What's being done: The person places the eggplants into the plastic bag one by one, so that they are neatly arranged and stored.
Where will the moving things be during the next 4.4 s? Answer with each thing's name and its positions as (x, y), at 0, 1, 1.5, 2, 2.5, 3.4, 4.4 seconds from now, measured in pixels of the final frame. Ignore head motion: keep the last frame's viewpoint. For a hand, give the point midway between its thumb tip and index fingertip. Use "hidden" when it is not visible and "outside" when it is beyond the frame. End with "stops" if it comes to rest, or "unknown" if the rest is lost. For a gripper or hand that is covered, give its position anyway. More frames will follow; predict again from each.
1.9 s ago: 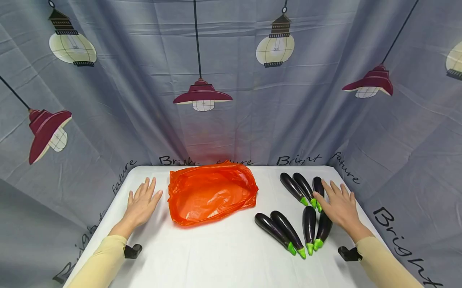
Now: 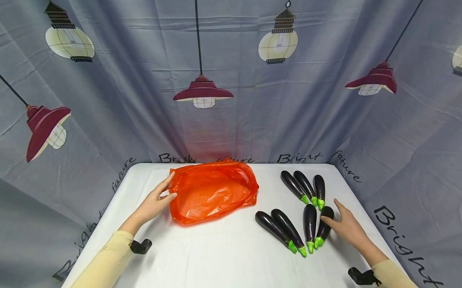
dark purple eggplant with green stem: (324, 226) (324, 225) (326, 225) (327, 225) (333, 227) (332, 217) (290, 194)
right hand: (335, 208) (335, 218) (338, 219) (339, 219) (343, 219) (342, 212) (299, 190)

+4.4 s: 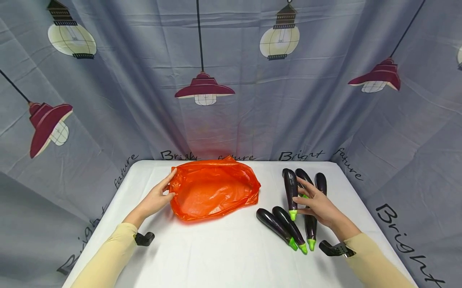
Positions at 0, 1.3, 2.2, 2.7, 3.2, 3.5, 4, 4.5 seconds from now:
dark purple eggplant with green stem: (291, 192) (231, 192) (204, 190) (196, 190) (191, 196) stops
right hand: (300, 188) (236, 187) (210, 185) (201, 186) (195, 191) stops

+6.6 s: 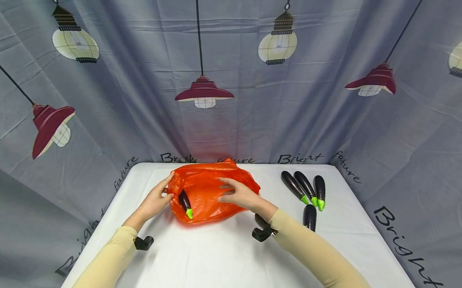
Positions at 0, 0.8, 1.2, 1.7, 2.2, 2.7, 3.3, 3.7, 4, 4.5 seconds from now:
right hand: (222, 189) (265, 184) (287, 180) (305, 177) (325, 176) (329, 177) (331, 181) (333, 184) stops

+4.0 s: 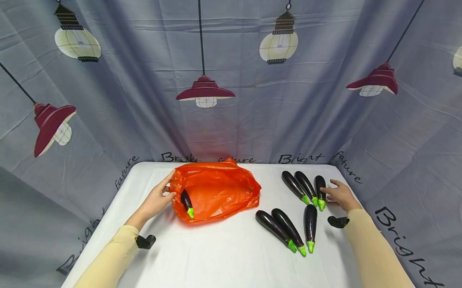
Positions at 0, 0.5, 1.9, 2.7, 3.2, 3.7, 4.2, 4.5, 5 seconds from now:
dark purple eggplant with green stem: (320, 192) (320, 191) (321, 192) (320, 192) (322, 190) (325, 180) (316, 173) (309, 171) (297, 170)
right hand: (333, 186) (333, 187) (330, 187) (329, 187) (332, 186) (336, 176) (326, 169) (319, 167) (307, 165)

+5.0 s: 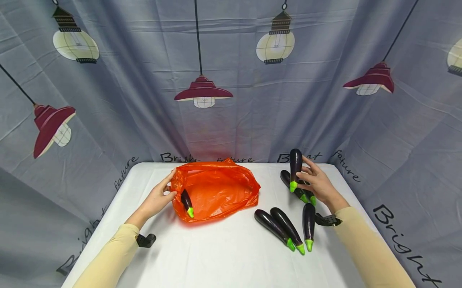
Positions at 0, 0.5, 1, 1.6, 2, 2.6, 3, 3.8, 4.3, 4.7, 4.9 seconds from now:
dark purple eggplant with green stem: (295, 169) (283, 170) (272, 172) (250, 179) (235, 186) (217, 192) (209, 191) (199, 191) (195, 192) stops
right hand: (305, 164) (293, 166) (281, 168) (257, 174) (242, 181) (222, 186) (213, 185) (203, 186) (199, 187) stops

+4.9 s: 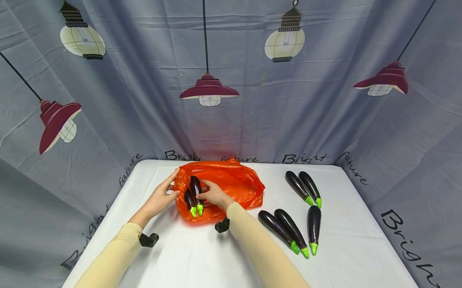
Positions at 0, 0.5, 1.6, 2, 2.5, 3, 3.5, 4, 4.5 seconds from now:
right hand: (200, 189) (200, 191) (205, 190) (208, 190) (213, 190) (225, 190) (242, 188) (265, 183) (285, 182)

